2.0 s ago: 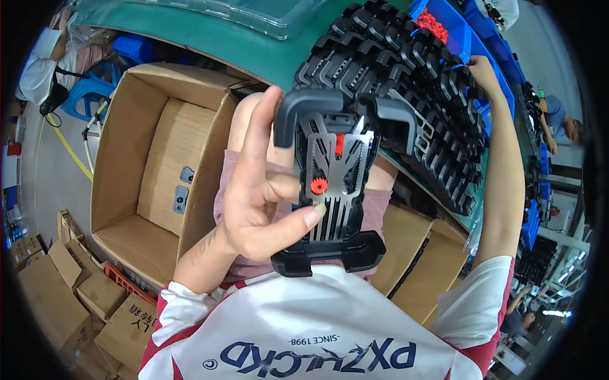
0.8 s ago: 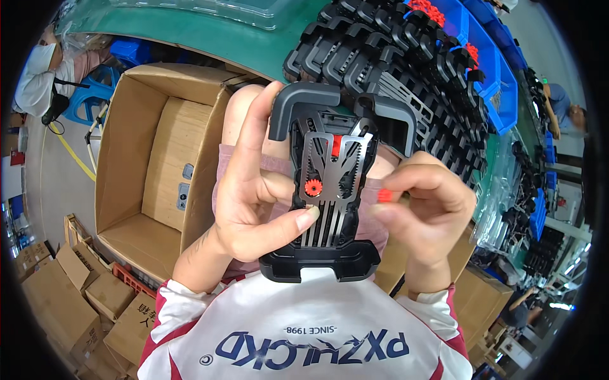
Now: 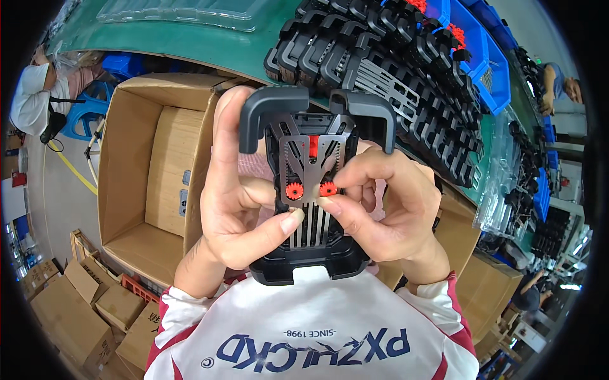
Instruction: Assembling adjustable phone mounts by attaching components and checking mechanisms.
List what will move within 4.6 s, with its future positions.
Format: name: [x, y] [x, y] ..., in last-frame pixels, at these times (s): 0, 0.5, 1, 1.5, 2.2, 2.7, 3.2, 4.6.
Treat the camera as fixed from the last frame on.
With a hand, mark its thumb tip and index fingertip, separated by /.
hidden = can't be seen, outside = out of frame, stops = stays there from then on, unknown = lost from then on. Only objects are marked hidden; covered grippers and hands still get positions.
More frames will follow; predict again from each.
black adjustable phone mount: [312, 182] [335, 191] [313, 161] [330, 168] [313, 161] stops
small red gear: [328, 189] [352, 197] [328, 164] [347, 167] [329, 163] stops
left hand: [287, 211]/[219, 103] [304, 223]/[252, 112] [300, 189]/[227, 99] [309, 196]/[247, 97] [295, 192]/[237, 95] [297, 191]/[236, 95] [299, 195]/[238, 97] [294, 196]/[238, 97]
right hand: [327, 201]/[340, 186] [361, 202]/[379, 195] [480, 65]/[479, 69] [495, 60]/[496, 65] [502, 62]/[500, 65] [500, 62]/[499, 68] [486, 72]/[486, 76] [503, 69]/[500, 65]

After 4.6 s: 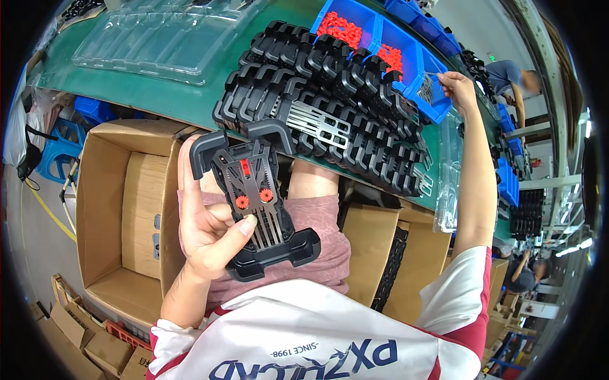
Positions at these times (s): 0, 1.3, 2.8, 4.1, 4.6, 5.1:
black adjustable phone mount: [253, 197] [283, 179] [241, 191] [240, 188] [258, 182] [262, 189]
small red gear: [266, 196] [298, 177] [247, 186] [243, 180] [271, 179] [271, 183]
thin metal spring: [433, 74] [337, 188] [297, 205] [289, 202] [349, 184] [271, 206]
left hand: [243, 226]/[192, 148] [271, 209]/[228, 132] [244, 224]/[193, 135] [241, 217]/[193, 134] [246, 214]/[201, 141] [253, 214]/[194, 140]
right hand: [442, 76]/[439, 73] [315, 215]/[322, 206] [320, 215]/[309, 201] [315, 203]/[313, 202] [320, 208]/[324, 192] [282, 225]/[271, 209]

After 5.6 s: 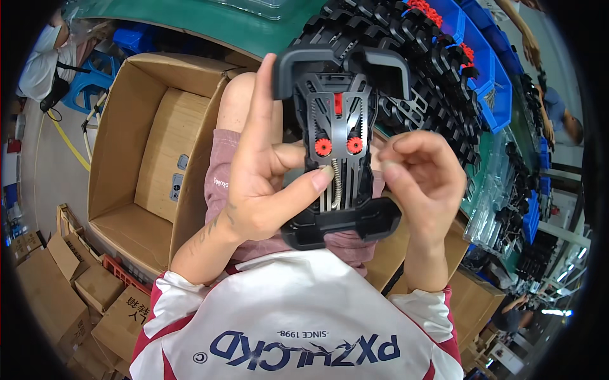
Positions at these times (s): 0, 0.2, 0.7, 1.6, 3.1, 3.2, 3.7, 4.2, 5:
black adjustable phone mount: [339, 148] [347, 155] [348, 153] [351, 154] [364, 181] [368, 188] [377, 203] [388, 219] [394, 214]
small red gear: [355, 145] [364, 157] [363, 152] [366, 151] [370, 181] [372, 188] [379, 202] [388, 217] [396, 208]
thin metal spring: [337, 183] [341, 195] [345, 189] [348, 187] [360, 210] [363, 216] [375, 228] [384, 242] [391, 236]
thin metal spring: hidden hidden [428, 163] [365, 193] [364, 210] [367, 215] [377, 226] [385, 240] [393, 233]
black plastic cover plate: hidden hidden hidden hidden hidden hidden hidden [408, 247] [378, 234]
left hand: [315, 177]/[265, 72] [318, 188]/[278, 78] [324, 183]/[285, 78] [331, 181]/[289, 73] [360, 198]/[350, 128] [365, 206]/[364, 145] [377, 221]/[377, 173] [387, 234]/[389, 194] [395, 227]/[394, 187]
right hand: [371, 182]/[382, 136] [360, 190]/[362, 135] [407, 187]/[442, 121] [362, 198]/[375, 190] [427, 234]/[426, 231] [411, 246]/[408, 247] [406, 250]/[416, 252] [399, 227]/[409, 235] [391, 240]/[395, 240]

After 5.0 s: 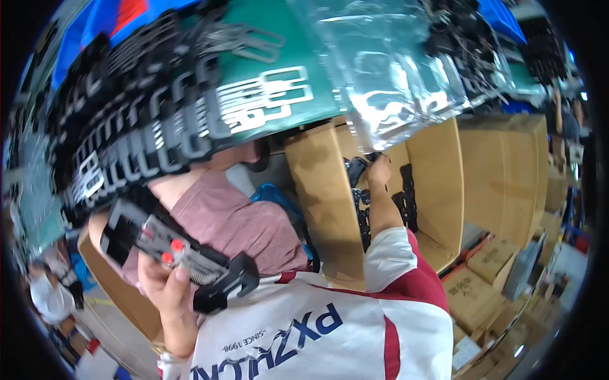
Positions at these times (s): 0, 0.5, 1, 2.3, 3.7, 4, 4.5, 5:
black adjustable phone mount: [176, 255] [161, 232] [109, 254] [115, 287] [115, 263] [114, 258] [105, 274] [100, 262]
small red gear: [177, 246] [167, 221] [106, 245] hidden hidden hidden hidden hidden
thin metal spring: [198, 273] [182, 250] [123, 265] hidden hidden hidden hidden hidden
thin metal spring: [202, 267] [185, 243] [121, 258] hidden hidden hidden hidden hidden
black plastic cover plate: [358, 169] [395, 173] [259, 212] [97, 248] [117, 265] [116, 261] hidden hidden
left hand: [183, 268]/[158, 231] [175, 258]/[158, 234] [125, 275]/[112, 262] [126, 299]/[95, 282] [118, 269]/[106, 252] [114, 266]/[101, 252] [113, 271]/[98, 261] [112, 264]/[85, 249]
right hand: [376, 164]/[381, 161] [398, 175]/[397, 169] [284, 241]/[239, 183] [123, 279]/[98, 257] [125, 272]/[128, 267] [134, 269]/[133, 261] [98, 282]/[94, 265] [98, 267]/[86, 248]

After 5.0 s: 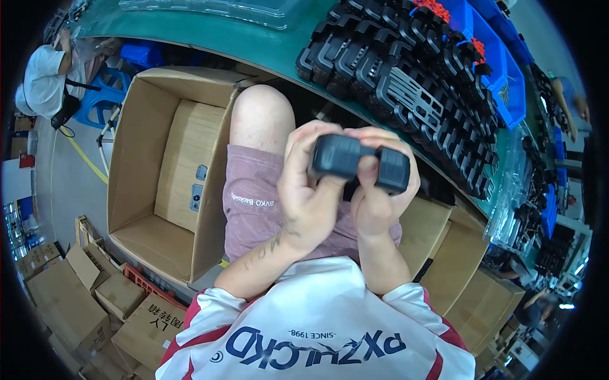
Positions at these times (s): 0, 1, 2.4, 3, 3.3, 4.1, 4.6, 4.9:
black adjustable phone mount: [358, 163] [262, 166] [271, 178] [274, 184] [274, 171] [264, 172] [259, 170] [246, 178]
black plastic cover plate: hidden [276, 171] [301, 182] hidden hidden hidden [260, 165] [266, 179]
left hand: [359, 178]/[329, 122] [292, 167]/[262, 115] [289, 190]/[277, 160] [296, 195]/[281, 167] [291, 182]/[275, 159] [256, 178]/[251, 151] [253, 165]/[248, 145] [251, 182]/[249, 159]
right hand: [351, 164]/[368, 136] [301, 196]/[308, 149] [316, 195]/[306, 172] [301, 186]/[299, 171] [297, 178]/[298, 162] [285, 180]/[289, 170] [276, 176]/[279, 163] [282, 192]/[288, 179]

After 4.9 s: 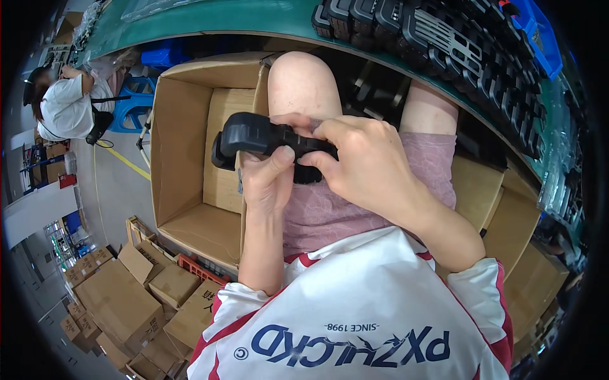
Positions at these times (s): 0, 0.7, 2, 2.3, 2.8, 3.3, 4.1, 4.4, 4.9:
black adjustable phone mount: [281, 147] [304, 162] [259, 143] [256, 138] [242, 141] [287, 125] hidden hidden hidden
left hand: [285, 151]/[281, 127] [319, 171]/[312, 132] [286, 131]/[237, 81] [276, 120]/[219, 77] [260, 156]/[209, 52] [236, 129]/[255, 10] [301, 106]/[327, 95] [232, 122]/[242, 115] [236, 152]/[240, 151]
right hand: [322, 159]/[326, 144] [318, 152]/[321, 140] [289, 211]/[303, 110] [300, 226]/[343, 109] [333, 218]/[365, 108] [341, 194]/[338, 165] unknown

